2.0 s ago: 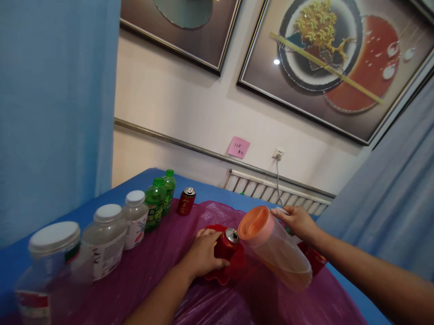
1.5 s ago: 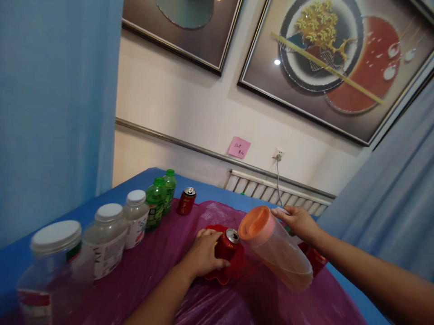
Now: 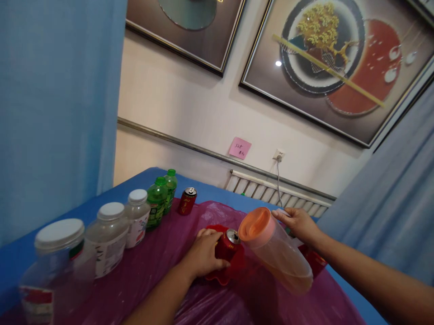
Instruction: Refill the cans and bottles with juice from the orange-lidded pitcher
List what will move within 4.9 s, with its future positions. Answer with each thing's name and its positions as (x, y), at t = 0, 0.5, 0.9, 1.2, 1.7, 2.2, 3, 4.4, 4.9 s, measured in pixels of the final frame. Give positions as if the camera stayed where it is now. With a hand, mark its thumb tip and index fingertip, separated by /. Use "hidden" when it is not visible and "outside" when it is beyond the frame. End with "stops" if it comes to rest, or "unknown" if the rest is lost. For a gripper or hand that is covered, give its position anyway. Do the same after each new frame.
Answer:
clear pitcher with orange lid: (275, 250) (276, 250) (276, 251) (276, 252) (276, 252) (275, 253) hidden (275, 241) (275, 241)
red can with silver top: (228, 246) (228, 246) (228, 246) (228, 246) (228, 246) (228, 246) (227, 245) (226, 233) (236, 244)

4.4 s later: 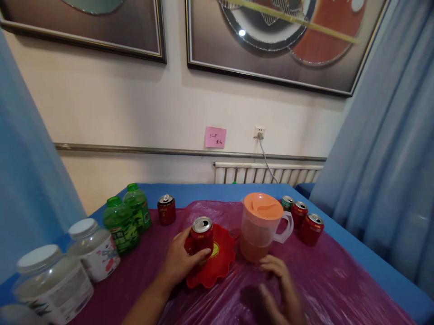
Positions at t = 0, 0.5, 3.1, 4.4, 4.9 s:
red can with silver top: (202, 239) (212, 249) (327, 250) stops
left hand: (207, 249)/(201, 229) (213, 263)/(210, 231) (198, 232)/(193, 223) (174, 214)/(162, 206) (175, 201)/(159, 195)
right hand: (265, 281)/(265, 264) (208, 262)/(219, 230) outside unknown

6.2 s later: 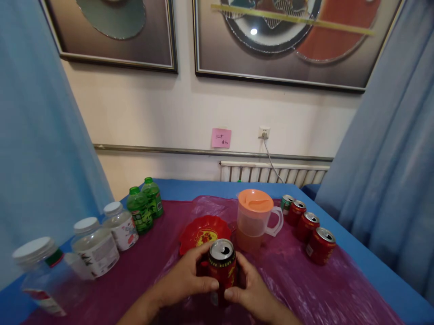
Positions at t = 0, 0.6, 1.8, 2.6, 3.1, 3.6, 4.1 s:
clear pitcher with orange lid: (253, 222) (253, 222) (246, 222) (239, 223) (237, 225) stops
dark red can with black rim: (222, 271) (204, 221) (202, 232) (203, 235) stops
left hand: (220, 290)/(228, 245) (207, 224)/(202, 208) (208, 239)/(206, 217) (210, 246)/(209, 225) stops
right hand: (226, 299)/(221, 255) (281, 232)/(287, 225) (254, 190)/(266, 202) (238, 193)/(256, 199) (235, 195)/(253, 201) stops

